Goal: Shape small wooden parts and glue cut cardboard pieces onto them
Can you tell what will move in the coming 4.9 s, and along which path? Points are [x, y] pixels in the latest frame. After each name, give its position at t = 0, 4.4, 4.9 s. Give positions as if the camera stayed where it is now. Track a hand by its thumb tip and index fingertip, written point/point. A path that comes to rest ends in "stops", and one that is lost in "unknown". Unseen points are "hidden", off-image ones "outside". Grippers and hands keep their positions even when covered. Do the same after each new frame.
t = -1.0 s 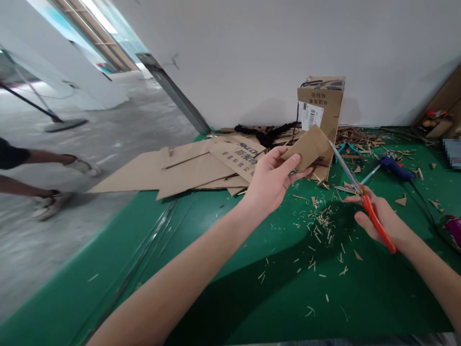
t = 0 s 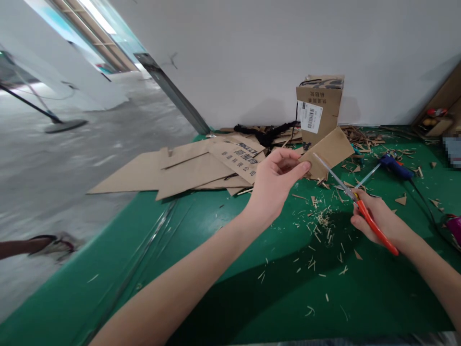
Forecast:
red and yellow scissors: [361, 205] [350, 207] [352, 207]
plain brown cardboard piece: [328, 154] [313, 160] [319, 157]
right hand: [348, 216]/[344, 193] [335, 220]/[341, 197] [338, 220]/[342, 196]

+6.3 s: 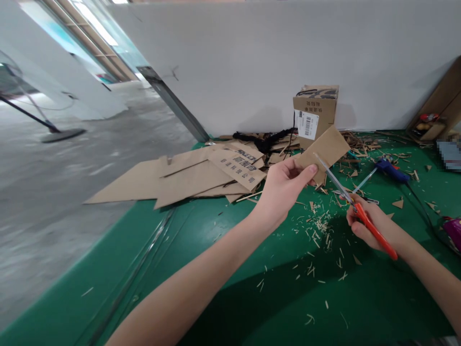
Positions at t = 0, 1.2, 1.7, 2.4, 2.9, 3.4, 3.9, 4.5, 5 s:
red and yellow scissors: [358, 209] [355, 207] [355, 209] [354, 209] [354, 208] [355, 210] [348, 218] [351, 212] [359, 203]
plain brown cardboard piece: [324, 153] [324, 156] [328, 157] [327, 158] [329, 162] [334, 167] [322, 175] [298, 154] [304, 151]
left hand: [318, 168]/[318, 171] [316, 170]/[319, 172] [319, 174]/[319, 179] [319, 174]/[319, 180] [322, 178]/[320, 184] [326, 178]/[323, 187] [310, 167]/[316, 168] [289, 151]/[291, 159] [296, 159]/[296, 151]
right hand: [346, 225]/[339, 203] [345, 213]/[343, 202] [344, 222]/[342, 199] [342, 221]/[342, 201] [344, 213]/[344, 203] [344, 216]/[345, 205] [335, 224]/[342, 217] [339, 222]/[344, 214] [346, 216]/[342, 200]

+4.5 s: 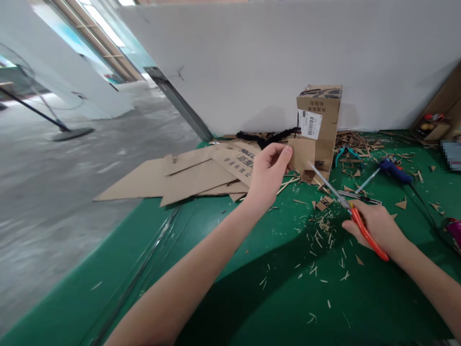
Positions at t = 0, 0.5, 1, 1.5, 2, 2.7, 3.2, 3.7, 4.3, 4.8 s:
red and yellow scissors: [354, 211] [361, 202] [372, 190] [384, 186] [385, 186] [384, 186] [372, 193] stops
plain brown cardboard piece: [302, 154] [307, 151] [345, 205] [353, 194] [354, 194] [353, 197] [346, 211] [352, 202] stops
left hand: [293, 150]/[294, 158] [300, 158]/[300, 151] [332, 205]/[337, 195] [322, 198]/[333, 183] [328, 198]/[335, 197] [328, 208]/[328, 211] [337, 216]/[345, 215] [340, 216]/[345, 218] [340, 205]/[345, 198] [339, 202]/[344, 198]
right hand: [341, 221]/[347, 214] [349, 216]/[345, 199] [351, 200]/[353, 187] [363, 190]/[367, 179] [364, 189]/[367, 179] [362, 191]/[365, 182] [354, 200]/[352, 188] [353, 205]/[349, 190] [350, 205]/[348, 192] [349, 206]/[347, 191]

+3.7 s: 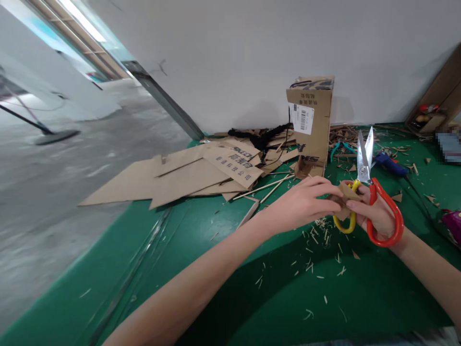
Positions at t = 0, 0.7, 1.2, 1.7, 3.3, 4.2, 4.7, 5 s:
red and yellow scissors: [366, 186] [364, 188] [363, 189] [365, 188] hidden [356, 195] stops
plain brown cardboard piece: [346, 198] [346, 196] [344, 197] [345, 194] [305, 141] [314, 151] [319, 156] [319, 157]
small printed cardboard strip: hidden hidden hidden hidden [295, 151] [305, 160] [310, 166] [310, 166]
left hand: [334, 212]/[339, 214] [334, 201]/[339, 194] [333, 198]/[337, 194] [341, 203]/[338, 188] [298, 153]/[299, 152] [307, 161]/[309, 161] [311, 166]/[312, 168] [312, 166]/[314, 169]

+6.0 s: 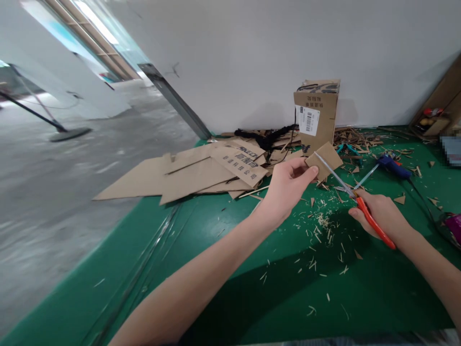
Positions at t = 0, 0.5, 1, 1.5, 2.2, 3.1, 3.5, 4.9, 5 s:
red and yellow scissors: [358, 200] [356, 199] [355, 197] [356, 195] [375, 181] [379, 182] stops
plain brown cardboard piece: [326, 160] [327, 162] [322, 165] [317, 169] [309, 162] [315, 169] [335, 197] [341, 196] [341, 197]
left hand: [319, 169]/[321, 174] [320, 171]/[322, 178] [318, 170]/[320, 171] [316, 167]/[315, 172] [310, 163]/[310, 164] [313, 167]/[313, 171] [337, 200]/[338, 200] [343, 199]/[340, 195] [343, 200]/[341, 195]
right hand: [351, 207]/[352, 203] [349, 212]/[350, 203] [344, 203]/[349, 203] [343, 201]/[351, 196] [379, 189]/[385, 174] [378, 177]/[376, 174] [346, 206]/[341, 183] [349, 203]/[339, 198] [347, 206]/[340, 197]

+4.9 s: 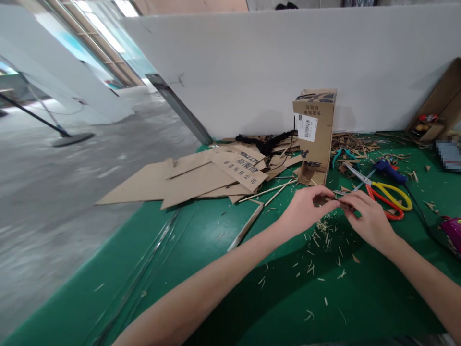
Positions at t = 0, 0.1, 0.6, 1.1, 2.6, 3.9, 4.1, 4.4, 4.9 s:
plain brown cardboard piece: [339, 200] [339, 201] [337, 200] [337, 198] [333, 214] hidden hidden hidden hidden
thin black pen: hidden hidden hidden hidden [284, 160] [320, 188] [316, 193] stops
left hand: [339, 203]/[337, 199] [339, 204]/[338, 199] [340, 208]/[335, 186] [337, 204]/[336, 190] [280, 170]/[282, 170] [321, 216]/[323, 207] unknown
right hand: [346, 207]/[336, 202] [344, 210]/[337, 202] [342, 210]/[338, 200] [340, 209]/[338, 200] [354, 206]/[342, 199] [335, 174]/[336, 186] [325, 185]/[325, 196] stops

